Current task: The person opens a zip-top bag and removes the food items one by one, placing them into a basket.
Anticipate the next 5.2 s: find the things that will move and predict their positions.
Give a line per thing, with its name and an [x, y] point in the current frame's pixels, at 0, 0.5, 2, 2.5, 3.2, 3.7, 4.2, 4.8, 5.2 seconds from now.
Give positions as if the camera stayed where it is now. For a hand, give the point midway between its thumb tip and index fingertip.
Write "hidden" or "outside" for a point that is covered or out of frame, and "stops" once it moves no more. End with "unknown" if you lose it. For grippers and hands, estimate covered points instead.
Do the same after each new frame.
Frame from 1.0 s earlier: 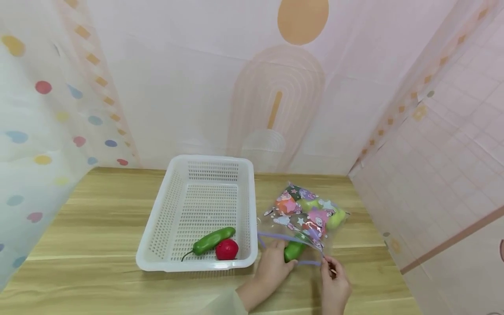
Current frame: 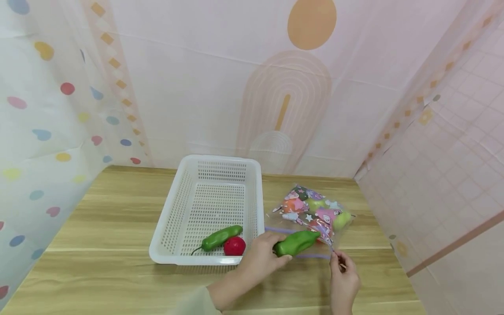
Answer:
green chili pepper: [297, 242] [266, 223] [204, 228] stops
left hand: [276, 247] [243, 232] [182, 236] [180, 236] [192, 226] [225, 223] [259, 231] [289, 245] [294, 246]

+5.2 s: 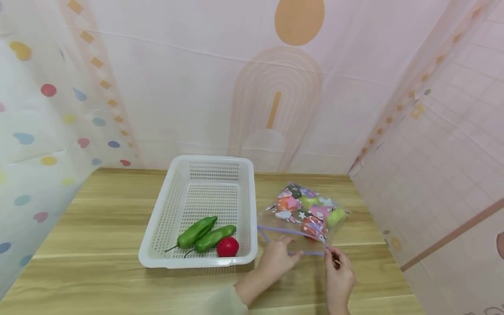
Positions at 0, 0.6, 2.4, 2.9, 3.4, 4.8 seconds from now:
orange-red tomato: [313, 227] [313, 227] hidden hidden [311, 229] [308, 238]

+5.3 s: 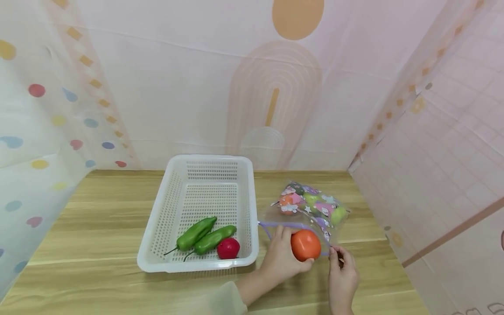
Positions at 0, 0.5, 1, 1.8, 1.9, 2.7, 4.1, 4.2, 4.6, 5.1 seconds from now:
orange-red tomato: [306, 245] [289, 242] [263, 230] [217, 210] [210, 210] [191, 212] [187, 218] stops
left hand: [294, 245] [277, 243] [251, 234] [206, 214] [198, 213] [178, 216] [205, 211] [213, 213] [240, 220] [263, 234]

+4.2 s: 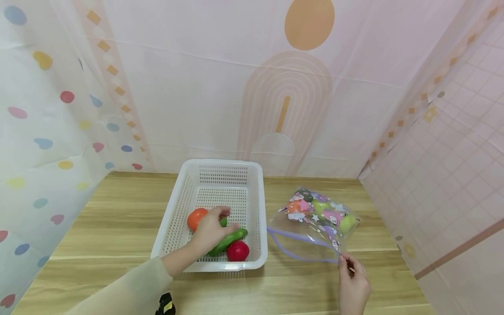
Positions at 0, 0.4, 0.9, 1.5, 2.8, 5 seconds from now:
orange: [298, 210] [298, 210] [298, 210] [298, 210] [298, 210] [306, 239]
left hand: [224, 216] [250, 224] [272, 239] [295, 246] [293, 229] [297, 233]

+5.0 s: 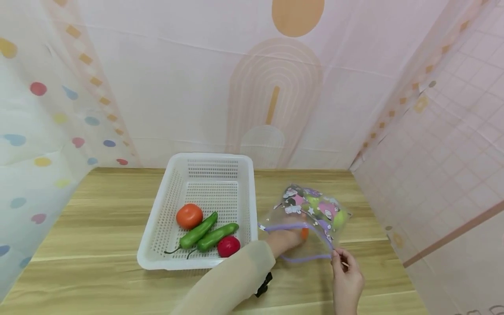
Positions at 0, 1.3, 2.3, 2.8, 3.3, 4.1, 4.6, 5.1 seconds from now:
orange: [300, 232] [300, 246] [238, 204] [228, 212] stops
left hand: [291, 226] [293, 246] [230, 204] [220, 209] [220, 210] [225, 209] [254, 225] [279, 245]

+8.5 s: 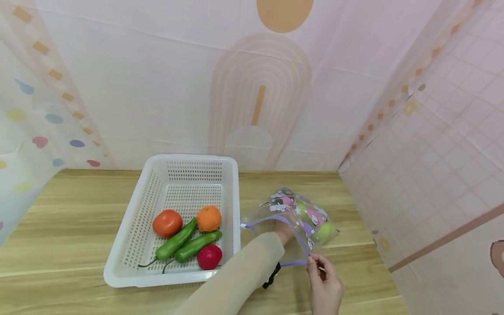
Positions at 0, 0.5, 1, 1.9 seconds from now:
green apple: [302, 212] [300, 217] [296, 224] hidden

